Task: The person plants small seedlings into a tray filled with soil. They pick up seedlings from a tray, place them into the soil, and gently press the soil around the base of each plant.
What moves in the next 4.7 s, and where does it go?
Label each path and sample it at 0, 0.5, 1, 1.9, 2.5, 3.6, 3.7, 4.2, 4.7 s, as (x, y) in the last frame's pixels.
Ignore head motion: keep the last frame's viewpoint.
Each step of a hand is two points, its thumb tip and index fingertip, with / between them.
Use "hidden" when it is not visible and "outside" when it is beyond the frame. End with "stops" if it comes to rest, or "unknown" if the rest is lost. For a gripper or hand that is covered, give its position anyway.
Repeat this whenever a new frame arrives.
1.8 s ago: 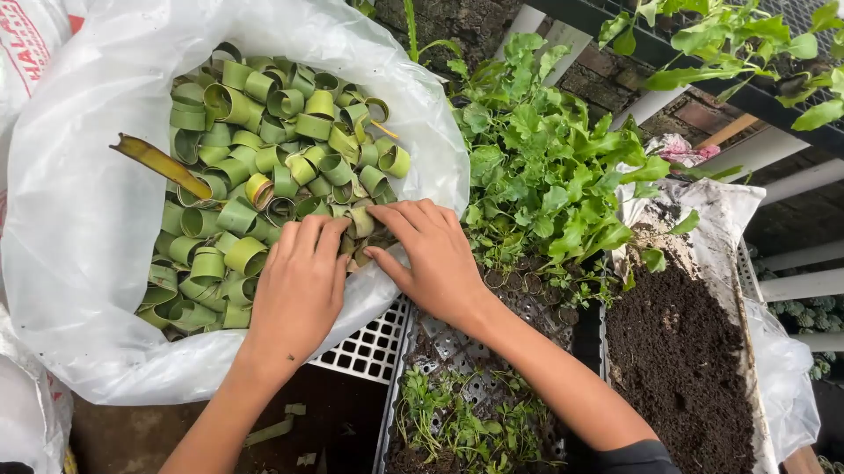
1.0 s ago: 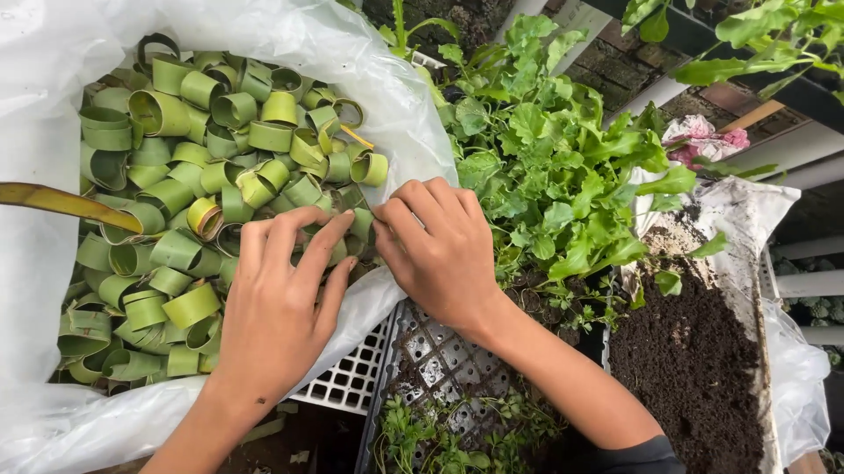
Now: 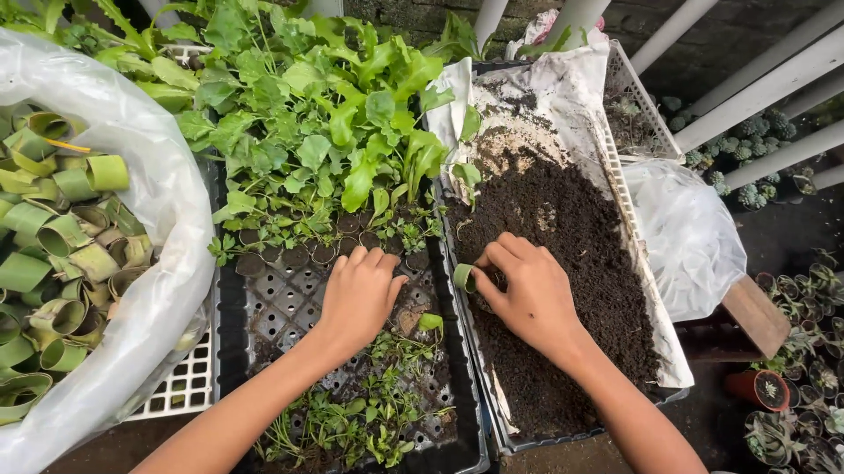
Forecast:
small green rolled-leaf ring pot: (464, 276) (486, 273) (485, 279) (518, 281) (511, 284) stops
small green seedling: hidden hidden hidden hidden hidden (413, 343) (415, 347) (430, 334) (433, 334)
left hand: (401, 278)/(393, 265) (409, 274)/(400, 267) (407, 272)/(399, 266) (511, 287)/(515, 278) (493, 287)/(499, 281) (400, 350)/(406, 337) (403, 353)/(409, 340) (416, 366)/(427, 339) (420, 326)/(431, 327)
right hand: (481, 271)/(486, 275) (502, 267)/(507, 272) (501, 275)/(504, 278) (532, 288)/(532, 285) (534, 289)/(539, 284) (427, 342)/(424, 346) (431, 345)/(425, 348) (442, 341)/(431, 353) (444, 368)/(434, 344)

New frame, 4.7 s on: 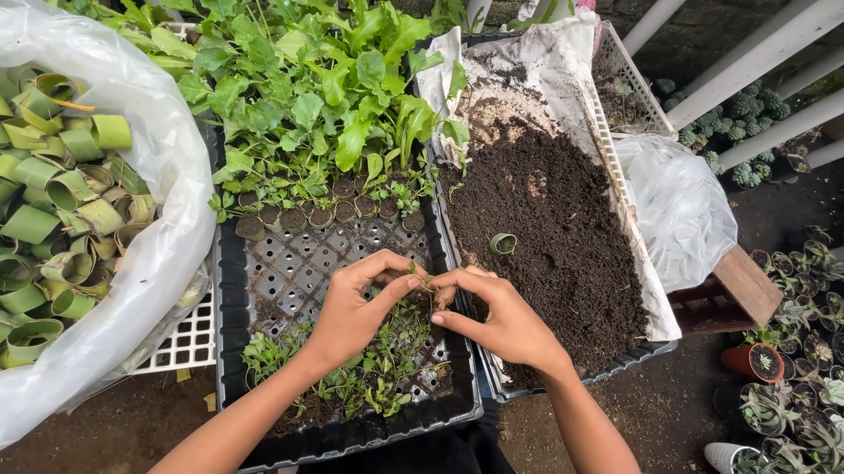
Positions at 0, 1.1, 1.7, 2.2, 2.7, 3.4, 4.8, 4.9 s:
small green seedling: (426, 282) (438, 285) (428, 283) (423, 279) (431, 280) (447, 280) (454, 270) (455, 267)
left hand: (413, 273)/(423, 274) (429, 289)/(446, 269) (420, 275)/(432, 263) (418, 292)/(426, 251) (418, 286)/(435, 265) (435, 272)/(448, 269) (469, 275)/(473, 263) (469, 270)/(473, 266)
right hand: (437, 315)/(427, 292) (446, 283)/(434, 248) (428, 313)/(445, 279) (430, 296)/(416, 277) (452, 281)/(444, 275) (462, 293)/(463, 252) (478, 274)/(478, 264) (479, 275)/(481, 263)

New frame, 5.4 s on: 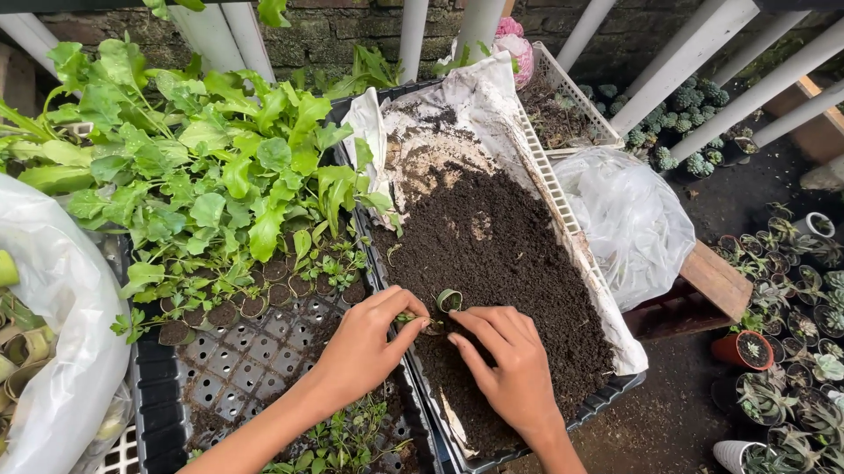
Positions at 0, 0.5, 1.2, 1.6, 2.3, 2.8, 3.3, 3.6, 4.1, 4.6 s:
small green seedling: (418, 321) (443, 297) stops
left hand: (423, 319)/(425, 322) (446, 296)/(447, 298) (445, 302)/(445, 299) (444, 298)/(444, 296) (448, 302)/(445, 301) (443, 293)/(446, 298) (445, 303)/(448, 304) stops
right hand: (453, 340)/(451, 314) (477, 338)/(479, 300) (477, 328)/(476, 310) (469, 311)/(461, 290) (461, 308)/(458, 276) (457, 316)/(450, 292) (461, 324)/(457, 300) (486, 311)/(472, 281) (481, 310)/(467, 300) (464, 320)/(458, 292)

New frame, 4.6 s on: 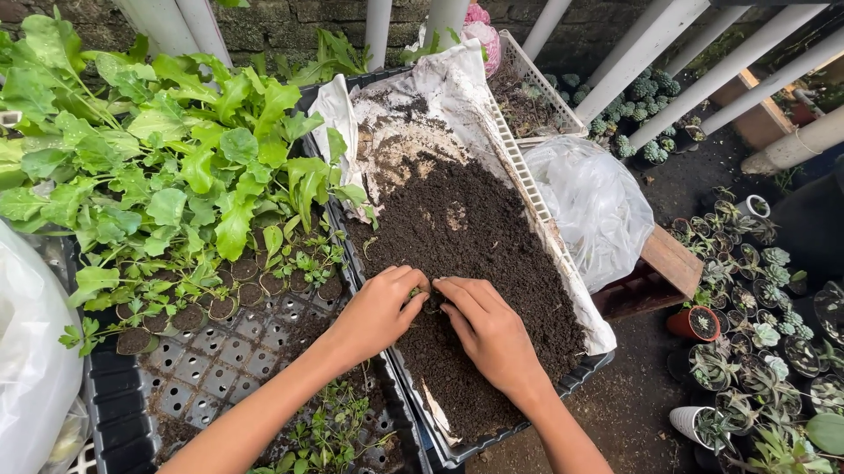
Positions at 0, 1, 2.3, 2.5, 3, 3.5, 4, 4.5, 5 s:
left hand: (426, 297)/(427, 290) (428, 294)/(435, 279) (432, 296)/(438, 284) (429, 294)/(438, 282) (424, 289)/(437, 272) (429, 292)/(437, 286) stops
right hand: (443, 311)/(436, 283) (440, 331)/(439, 297) (439, 330)/(438, 298) (457, 309)/(454, 275) (464, 301)/(452, 292) (445, 315)/(438, 290) (439, 331)/(439, 299) (438, 330)/(433, 300) (446, 323)/(441, 296)

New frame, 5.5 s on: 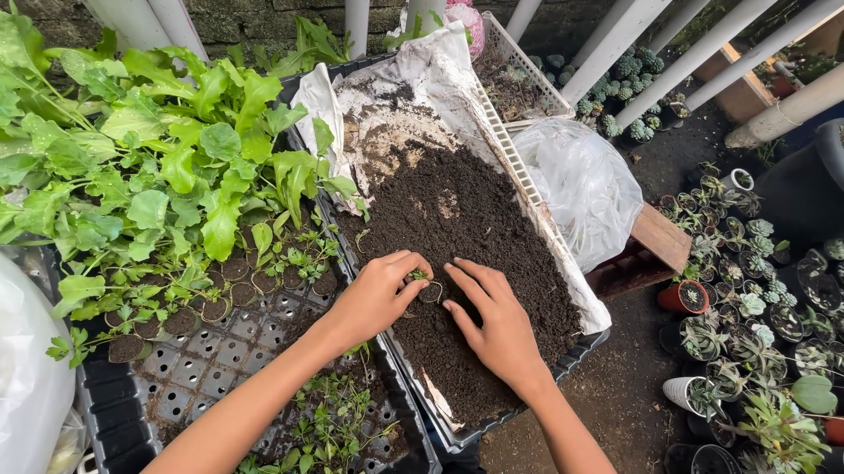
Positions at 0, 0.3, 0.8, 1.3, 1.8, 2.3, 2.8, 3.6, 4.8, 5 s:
right hand: (450, 302)/(445, 267) (449, 295)/(437, 284) (456, 281)/(442, 273) (448, 308)/(440, 278) (437, 320)/(434, 285) (437, 320)/(431, 290) (432, 322)/(424, 290) (441, 316)/(432, 288) (449, 304)/(447, 283) (457, 301)/(449, 288)

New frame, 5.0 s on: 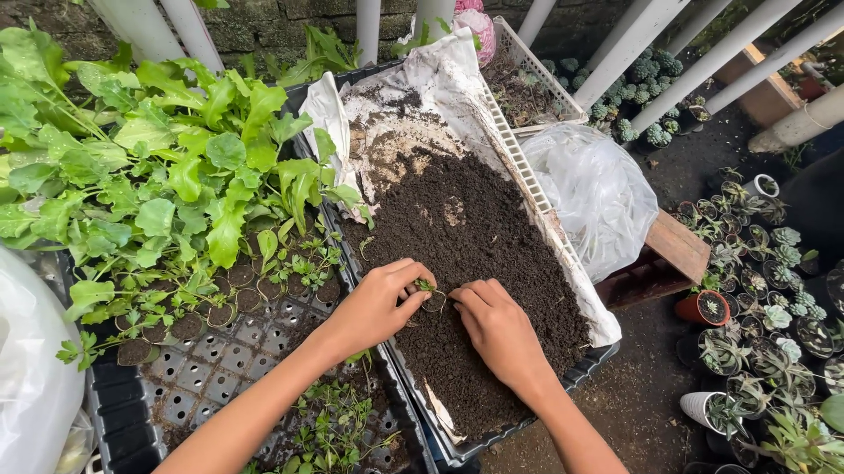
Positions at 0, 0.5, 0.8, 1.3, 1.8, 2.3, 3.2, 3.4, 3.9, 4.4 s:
right hand: (461, 309)/(452, 297) (448, 309)/(440, 282) (449, 316)/(444, 287) (444, 326)/(439, 295) (436, 333)/(428, 301) (440, 330)/(431, 301) (444, 334)/(442, 294) (446, 332)/(442, 295) (445, 332)/(442, 294) (455, 308)/(452, 291)

